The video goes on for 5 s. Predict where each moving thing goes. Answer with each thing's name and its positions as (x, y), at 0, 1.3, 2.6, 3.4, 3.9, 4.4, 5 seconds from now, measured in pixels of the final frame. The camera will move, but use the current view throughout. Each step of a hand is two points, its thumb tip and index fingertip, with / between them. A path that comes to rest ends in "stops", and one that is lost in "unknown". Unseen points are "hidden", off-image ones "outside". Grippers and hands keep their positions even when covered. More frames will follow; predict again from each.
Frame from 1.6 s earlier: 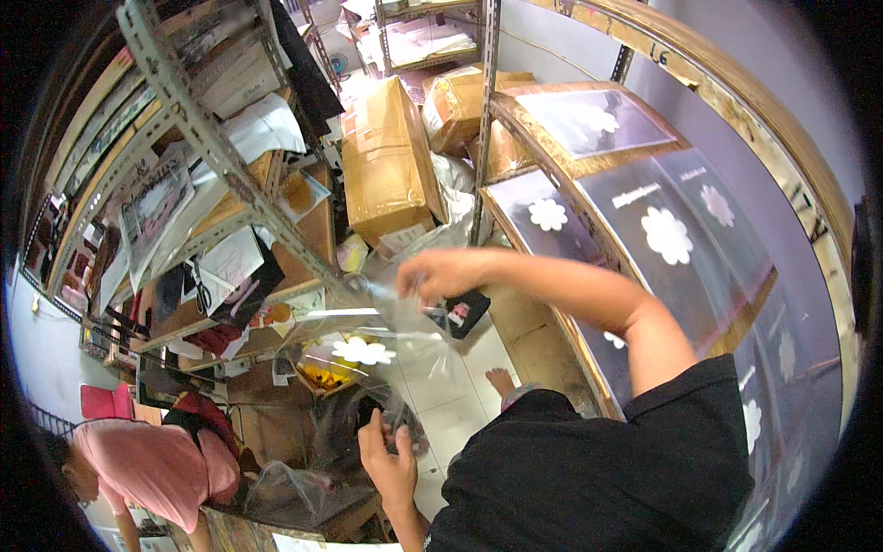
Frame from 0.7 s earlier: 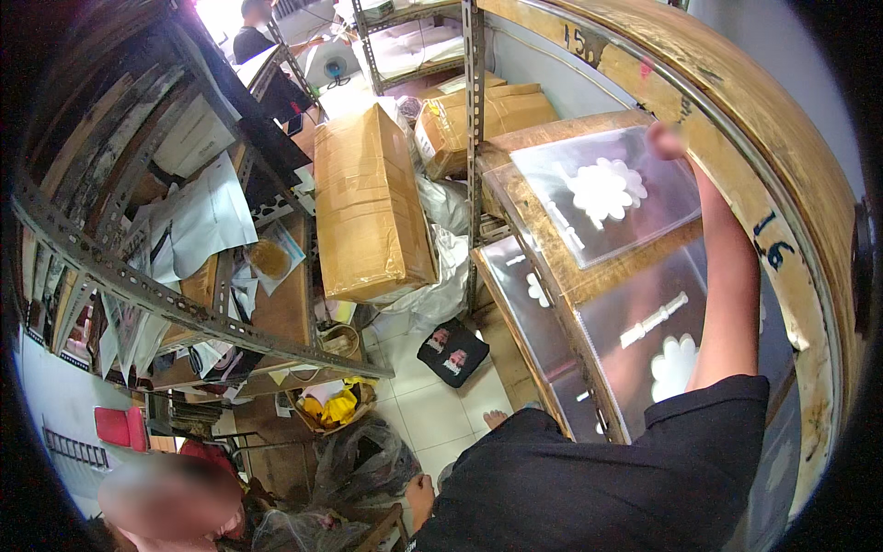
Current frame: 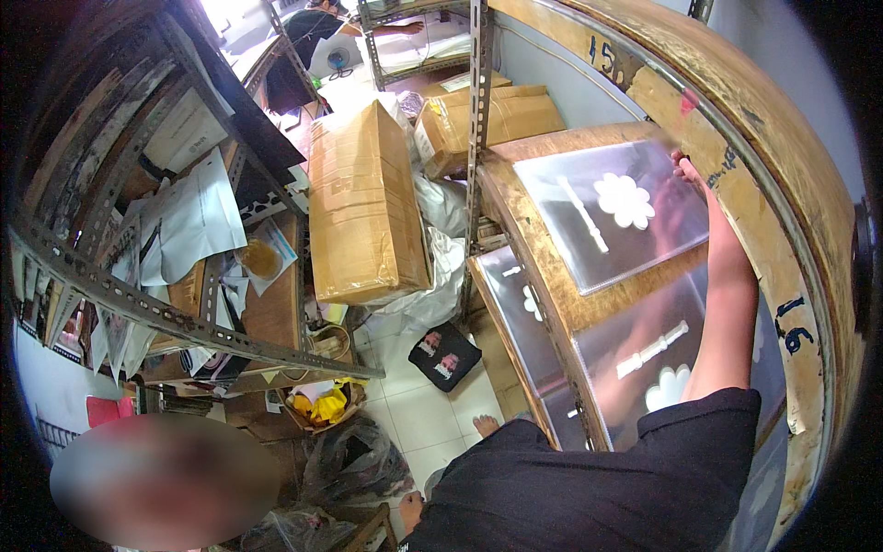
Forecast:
clear plastic bag with white flower print: (622, 201) hidden hidden hidden hidden (612, 216) (612, 216)
clear plastic bag with white flower print: hidden hidden hidden hidden outside outside (384, 488)
left hand: (416, 491)/(418, 501) outside outside outside outside outside/(305, 551) (351, 510)/(325, 497)
right hand: (706, 221)/(704, 217) (391, 446)/(392, 445) (431, 490)/(434, 483) (426, 489)/(430, 483) (445, 474)/(448, 468) outside (432, 432)/(400, 412)

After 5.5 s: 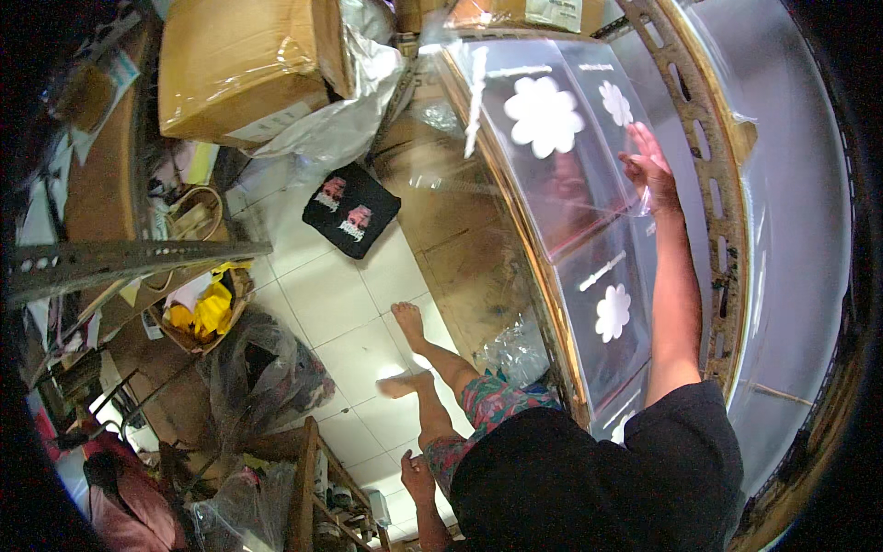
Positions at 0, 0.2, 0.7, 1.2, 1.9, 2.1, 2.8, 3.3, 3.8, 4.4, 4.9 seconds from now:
clear plastic bag with white flower print: (542, 117) (610, 103) (616, 105) (614, 106) (614, 104) (614, 104) hidden hidden hidden hidden hidden
left hand: (419, 457)/(409, 451) (418, 453)/(409, 447) (399, 449)/(392, 444) (400, 447)/(393, 442) (404, 454)/(397, 448) (408, 448)/(399, 441) outside outside outside outside outside
right hand: (634, 158)/(634, 126) (655, 179)/(665, 162) (650, 181)/(668, 175) (646, 181)/(665, 171) (644, 185)/(649, 175) (610, 161)/(615, 147) (326, 408)/(324, 406) (336, 410)/(335, 402) (384, 396)/(380, 389) (361, 408)/(360, 402) (383, 410)/(381, 403)

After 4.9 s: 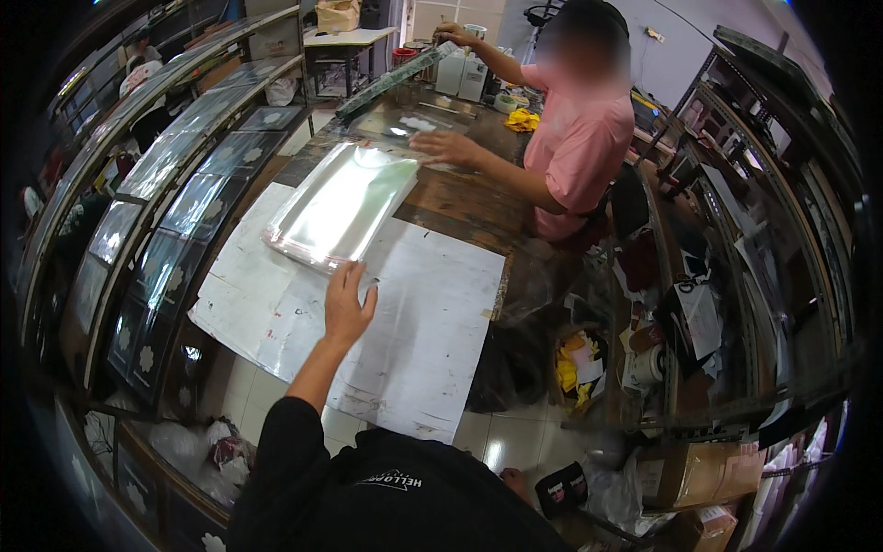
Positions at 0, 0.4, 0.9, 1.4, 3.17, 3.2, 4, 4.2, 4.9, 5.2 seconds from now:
clear plastic bag with white flower print: (417, 126) (395, 192) (523, 285) (600, 450) outside outside outside stops
left hand: (372, 290)/(361, 264) (372, 238)/(376, 212) (476, 345)/(473, 338) (521, 488)/(531, 462) (478, 446)/(467, 439) (480, 447)/(468, 440) (469, 442)/(458, 437) (466, 443)/(456, 437) (471, 450)/(464, 443) (490, 462)/(493, 454)
right hand: (503, 470)/(502, 470) (498, 482)/(496, 481) (506, 432)/(518, 402) (548, 471)/(552, 464) outside outside outside outside outside outside

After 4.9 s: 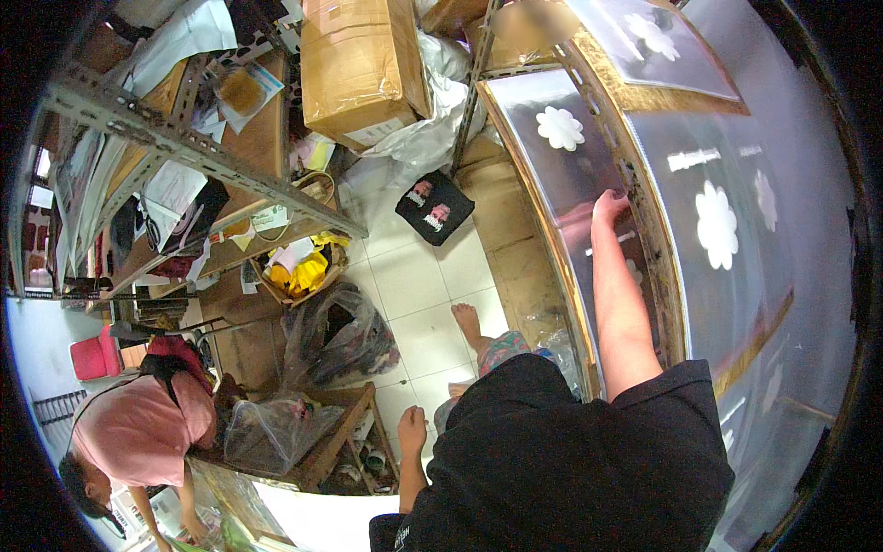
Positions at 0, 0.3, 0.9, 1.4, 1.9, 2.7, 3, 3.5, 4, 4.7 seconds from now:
clear plastic bag with white flower print: hidden hidden hidden hidden outside outside outside outside (337, 534) (447, 390)
left hand: (420, 409)/(418, 407) (418, 415)/(409, 405) (397, 534)/(383, 537) (404, 523)/(383, 533) (402, 522)/(381, 532) (405, 526)/(384, 535) (369, 551)/outside outside (388, 489)/(371, 479) (387, 492)/(369, 483)
right hand: (612, 193)/(627, 187) (572, 203)/(581, 184) (443, 361)/(441, 358) (456, 359)/(450, 355) (450, 387)/(445, 383) (454, 380)/(452, 375) (455, 379)/(453, 374) (469, 377)/(467, 372) (392, 517)/(368, 494) (517, 344)/(505, 323)

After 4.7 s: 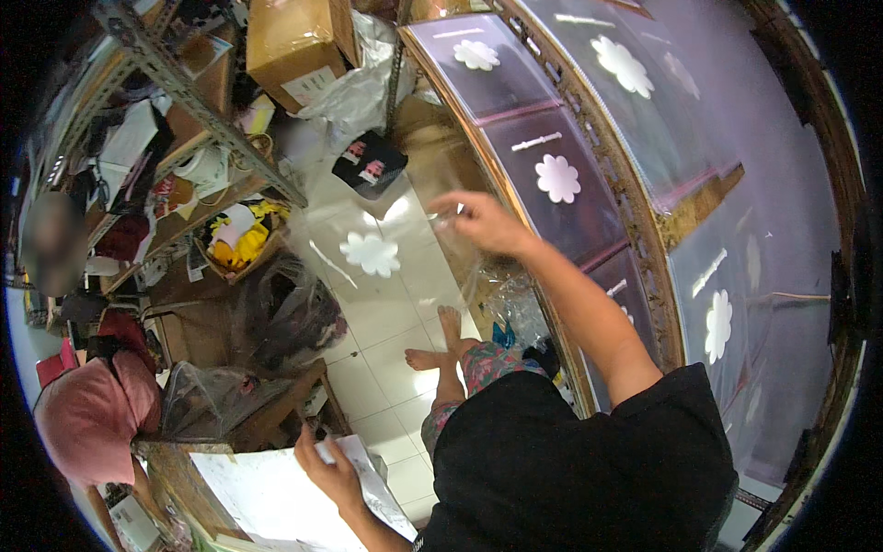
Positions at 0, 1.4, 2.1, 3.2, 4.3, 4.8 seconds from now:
clear plastic bag with white flower print: (370, 253) (632, 153) (604, 146) hidden hidden hidden
left hand: (329, 439)/(306, 428) (328, 442)/(313, 440) (325, 436)/(315, 434) (373, 530)/(351, 537) outside (312, 541)/(301, 540)
right hand: (450, 226)/(434, 207) (667, 209)/(677, 197) (581, 188)/(582, 173) (460, 364)/(455, 354) (457, 377)/(453, 365) (431, 412)/(418, 397)

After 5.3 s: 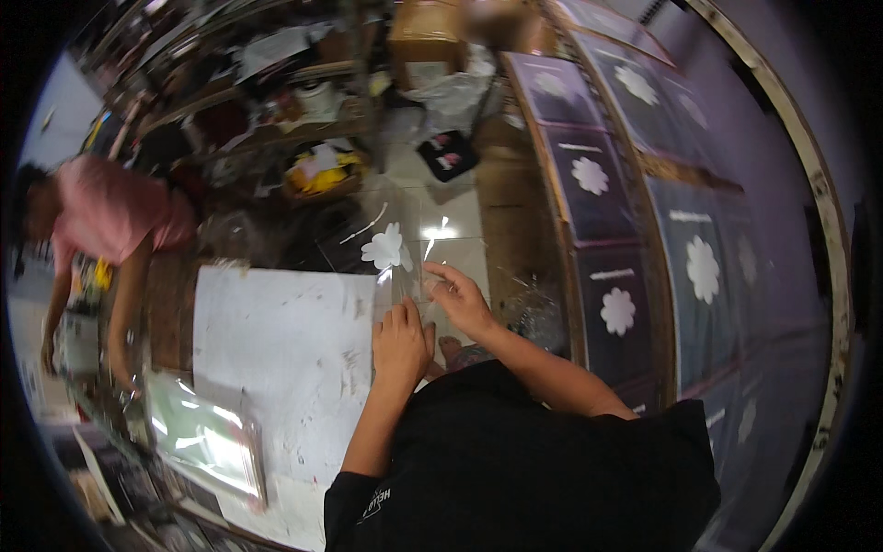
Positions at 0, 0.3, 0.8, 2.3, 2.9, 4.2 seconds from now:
clear plastic bag with white flower print: (385, 248) (461, 233) (514, 171) (593, 185) stops
left hand: (428, 328)/(409, 302) (418, 345)/(408, 319) (336, 348)/(325, 333) (333, 349)/(319, 336) (348, 339)/(332, 325) (315, 460)/(299, 452)
right hand: (431, 287)/(426, 268) (522, 253)/(510, 241) (580, 180)/(584, 158) (628, 245)/(642, 245) (502, 268)/(500, 263) (495, 409)/(498, 401)

